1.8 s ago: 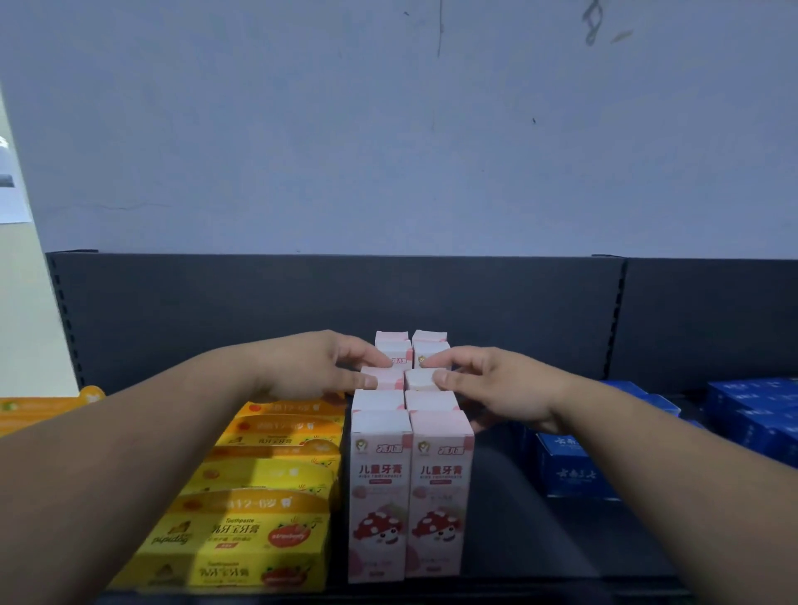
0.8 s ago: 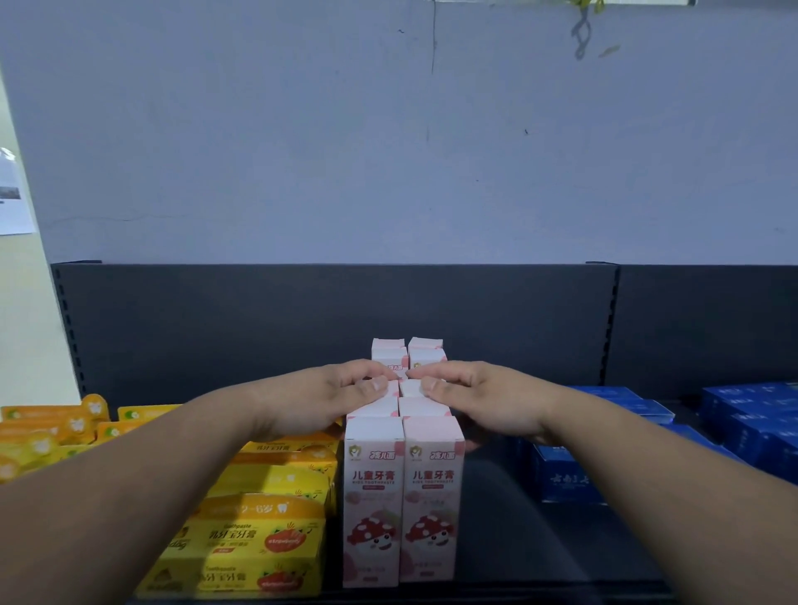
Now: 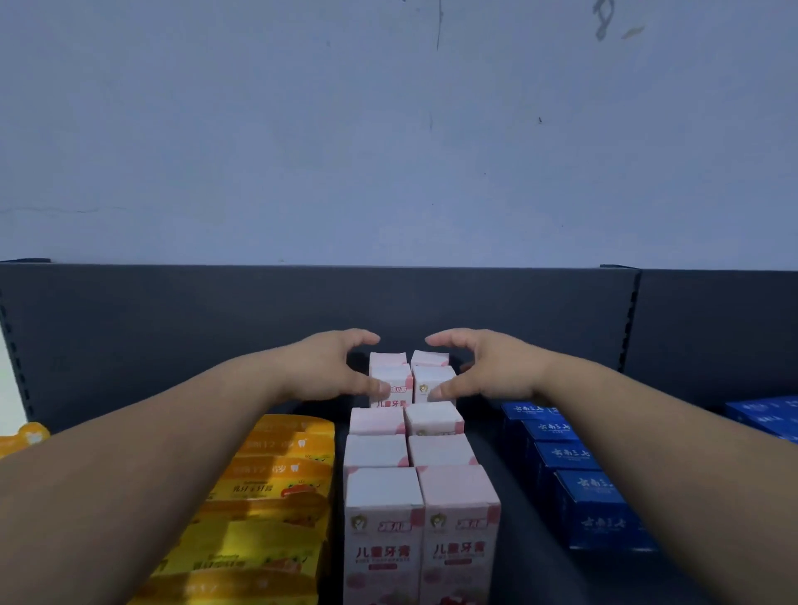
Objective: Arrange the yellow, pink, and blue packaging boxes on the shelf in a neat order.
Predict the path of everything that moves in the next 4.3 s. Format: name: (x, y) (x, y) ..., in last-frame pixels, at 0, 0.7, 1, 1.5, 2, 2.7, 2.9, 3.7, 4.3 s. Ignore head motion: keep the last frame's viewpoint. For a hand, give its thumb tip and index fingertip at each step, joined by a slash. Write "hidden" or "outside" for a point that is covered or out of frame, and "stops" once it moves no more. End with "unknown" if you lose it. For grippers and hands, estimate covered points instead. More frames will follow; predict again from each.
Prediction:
pair of pink toothpaste boxes: (390, 377) (376, 386) (376, 391) (375, 392) (381, 390) (380, 394) stops
pair of pink toothpaste boxes: (431, 375) (416, 384) (417, 388) (417, 389) (422, 385) (423, 386) (420, 386) (419, 393) (419, 394)
left hand: (391, 391)/(382, 335) (378, 411)/(386, 375) (377, 415)/(386, 382) (382, 384)/(385, 368) (404, 366)/(408, 362) (408, 365)/(412, 357) (402, 357)/(408, 355) (400, 368)/(409, 376) (394, 362)/(399, 358)
right hand: (430, 397)/(421, 341) (422, 399)/(410, 359) (418, 393)/(409, 373) (409, 382)/(414, 361) (437, 397)/(423, 364) (436, 406)/(412, 359) (426, 390)/(415, 355) (413, 375)/(404, 402) (416, 368)/(412, 378)

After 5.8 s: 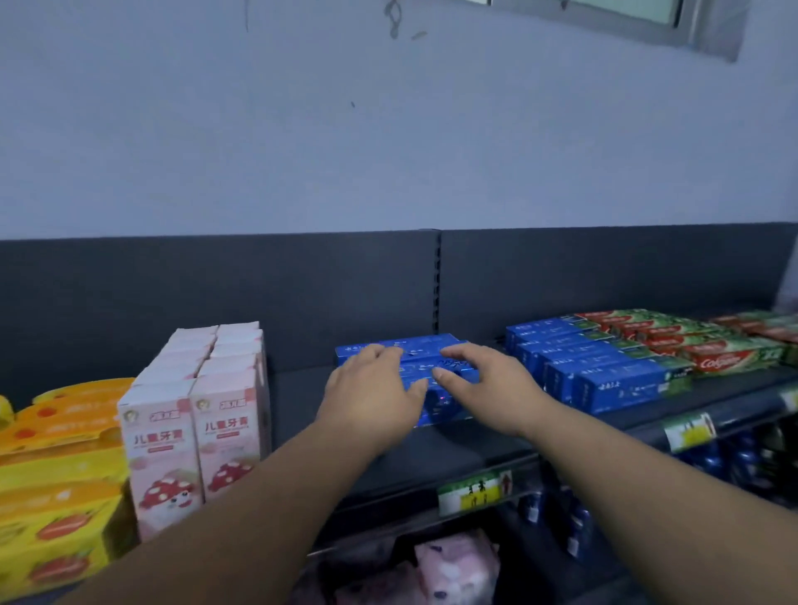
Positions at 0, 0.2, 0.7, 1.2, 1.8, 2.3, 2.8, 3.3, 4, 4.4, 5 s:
pair of blue toothpaste boxes with handwriting: (430, 390) (430, 390) (422, 395) (429, 405) (445, 427) (452, 428) (458, 430) (458, 430) (458, 430) (458, 430) (444, 430)
pair of blue toothpaste boxes: (405, 349) (405, 349) (405, 349) (405, 349) (405, 349) (405, 349) (405, 349) (409, 360) (406, 369) (414, 382) (415, 381)
left hand: (424, 372)/(397, 339) (418, 391)/(387, 356) (410, 371)/(362, 349) (425, 387)/(378, 363) (438, 385)/(380, 359) (446, 396)/(398, 387) (398, 361)/(364, 347) (389, 359)/(344, 328) (399, 383)/(346, 348) (406, 355)/(351, 374) (407, 353)/(360, 378)
right hand: (433, 369)/(439, 348) (456, 383)/(460, 358) (472, 393)/(475, 348) (479, 406)/(476, 356) (488, 428)/(481, 352) (492, 433)/(476, 376) (479, 360)/(469, 339) (444, 360)/(434, 322) (450, 378)/(436, 329) (460, 348)/(457, 361) (485, 352)/(478, 345)

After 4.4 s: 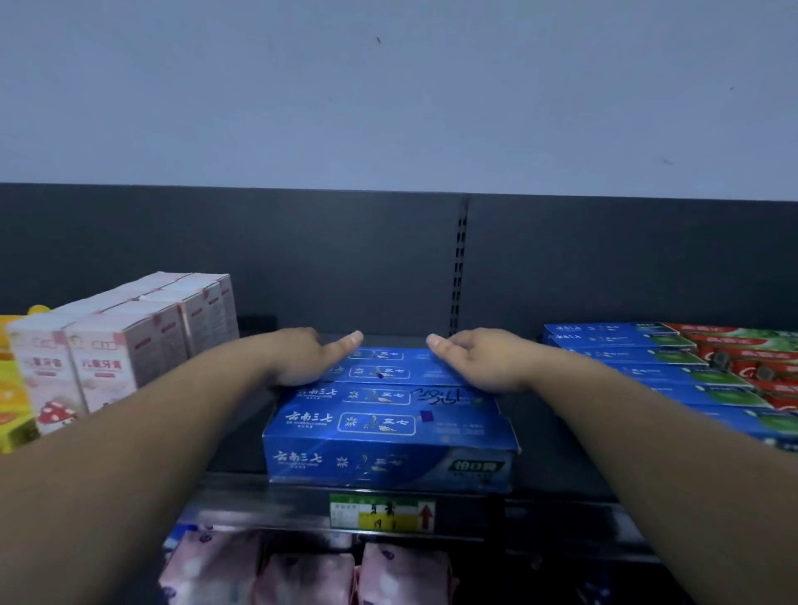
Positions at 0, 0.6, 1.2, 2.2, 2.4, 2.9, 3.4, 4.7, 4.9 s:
pair of blue toothpaste boxes with handwriting: (390, 434) (384, 429) (386, 425) (352, 427) stops
pair of blue-green toothpaste boxes: (729, 414) (729, 414) (729, 414) (729, 414) (729, 414) (678, 423) (696, 451) stops
pair of blue-green toothpaste boxes: (655, 371) (655, 371) (655, 371) (655, 371) (655, 371) (655, 371) (645, 373) (664, 396) (659, 388)
blue-green toothpaste box: (621, 343) (621, 343) (621, 343) (621, 343) (621, 343) (621, 343) (621, 343) (621, 343) (605, 352)
left hand: (362, 333)/(319, 344) (330, 329)/(311, 349) (396, 429)/(359, 362) (602, 482)/(585, 382) (679, 478)/(627, 380) (661, 420)/(578, 360) (678, 383)/(584, 323) (686, 395)/(597, 339) (683, 392)/(601, 336)
right hand: (427, 336)/(442, 353) (444, 346)/(465, 338) (390, 461)/(421, 363) (708, 468)/(721, 408) (760, 453)/(763, 390) (738, 415)/(723, 359) (687, 359)/(668, 326) (672, 358)/(654, 327) (675, 345)/(654, 316)

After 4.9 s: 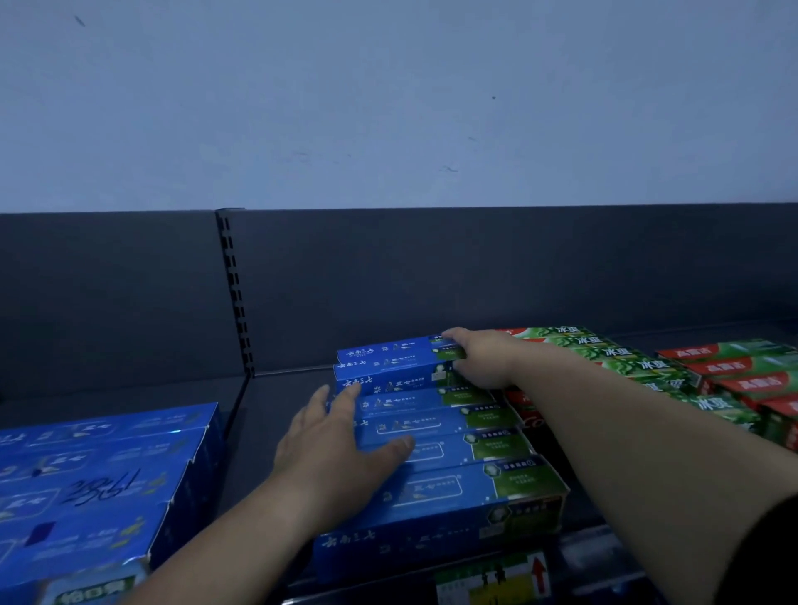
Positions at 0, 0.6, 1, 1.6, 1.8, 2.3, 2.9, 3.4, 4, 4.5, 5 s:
pair of blue-green toothpaste boxes: (439, 493) (439, 493) (439, 493) (439, 493) (439, 493) (439, 493) (439, 493) (433, 481) (439, 475) (435, 471) (435, 470)
pair of blue-green toothpaste boxes: (421, 414) (413, 418) (413, 418) (413, 418) (413, 418) (413, 418) (411, 416) (411, 421) (402, 422) stops
blue-green toothpaste box: (399, 372) (408, 373) (404, 384) (399, 383) (399, 383) (392, 383) stops
blue-green toothpaste box: (393, 352) (393, 352) (393, 352) (399, 356) (397, 359) (376, 368) (377, 369) (355, 368) stops
left hand: (410, 429)/(355, 368) (384, 363)/(367, 347) (383, 353)/(357, 367) (361, 342)/(347, 359) (359, 348)/(342, 347) (394, 378)/(346, 361) (363, 363)/(326, 359) (354, 402)/(326, 376) (360, 445)/(320, 403) (361, 433)/(320, 399) (352, 391)/(315, 375)
right hand: (452, 360)/(441, 329) (435, 374)/(432, 352) (431, 378)/(423, 370) (443, 346)/(437, 326) (432, 352)/(429, 324) (396, 391)/(409, 350) (421, 358)/(426, 345) (510, 355)/(495, 344) (503, 403)/(495, 381) (479, 407)/(478, 382) (451, 411)/(444, 379)

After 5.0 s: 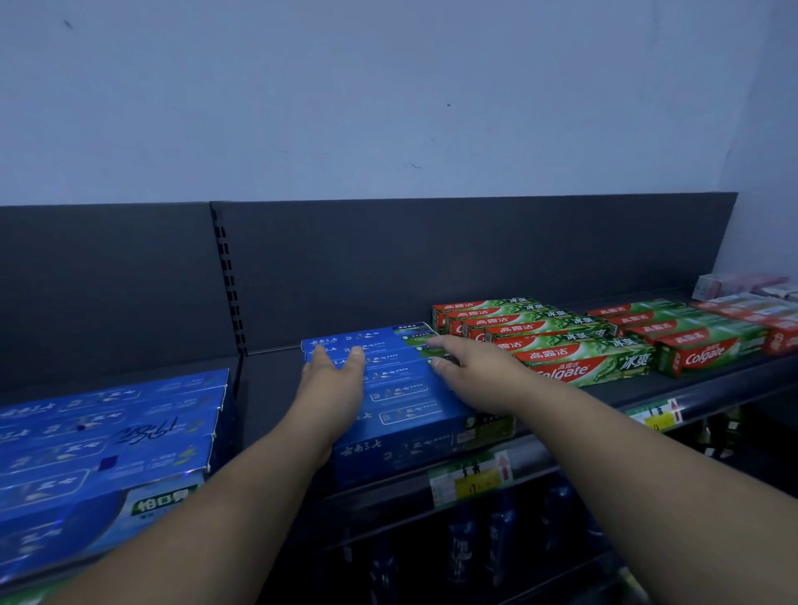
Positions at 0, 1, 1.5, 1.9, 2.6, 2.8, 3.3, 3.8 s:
pair of blue-green toothpaste boxes: (389, 371) (428, 367) hidden hidden hidden hidden hidden hidden
red-green Colgate toothpaste box: (586, 364) (586, 364) (579, 362) (575, 366) (592, 359) (594, 353) (616, 355) (616, 355)
red-green Colgate toothpaste box: (555, 339) (555, 339) (550, 332) (552, 336) (586, 326) (588, 321) (606, 324) (606, 324)
red-green Colgate toothpaste box: (532, 327) (532, 327) (532, 327) (532, 327) (532, 327) (532, 327) (539, 329) (548, 340)
left hand: (351, 344)/(314, 339) (421, 333)/(386, 292) (497, 340)/(488, 323) (500, 357)/(479, 352) (529, 350)/(530, 342) (525, 339)/(524, 333) (529, 335)/(529, 334) (541, 344)/(542, 346)
right hand: (431, 356)/(423, 335) (468, 367)/(468, 331) (625, 359)/(614, 317) (615, 336)/(605, 317) (616, 329)/(606, 315) (609, 323)/(605, 309) (581, 318)/(582, 306) (595, 326)/(593, 310)

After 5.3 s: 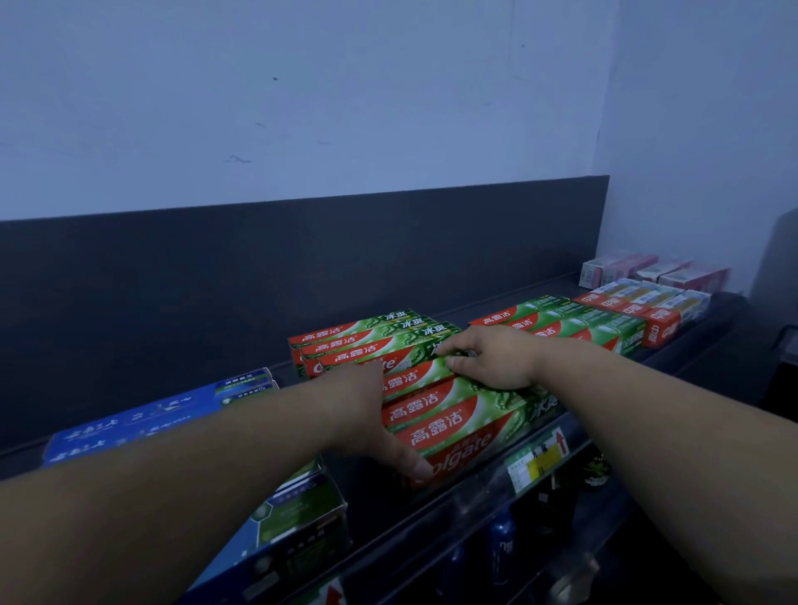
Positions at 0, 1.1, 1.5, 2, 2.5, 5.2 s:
red-green Colgate toothpaste box: (474, 437) (457, 447) (457, 447) (457, 447) (457, 447) (483, 422)
red-green Colgate toothpaste box: (439, 400) (430, 414) (430, 414) (430, 414) (430, 414) (459, 390)
bunch of three Colgate toothpaste boxes: (372, 341) (357, 345) (362, 353) (368, 349) (392, 345) (386, 361)
left hand: (432, 477)/(398, 382) (355, 374)/(328, 338) (370, 382)/(338, 345) (383, 358)/(350, 354) (381, 342)/(333, 337) (439, 419)/(422, 408)
right hand: (442, 360)/(432, 349) (366, 359)/(365, 311) (376, 370)/(371, 325) (380, 369)/(385, 326) (395, 373)/(404, 322) (515, 317)/(501, 304)

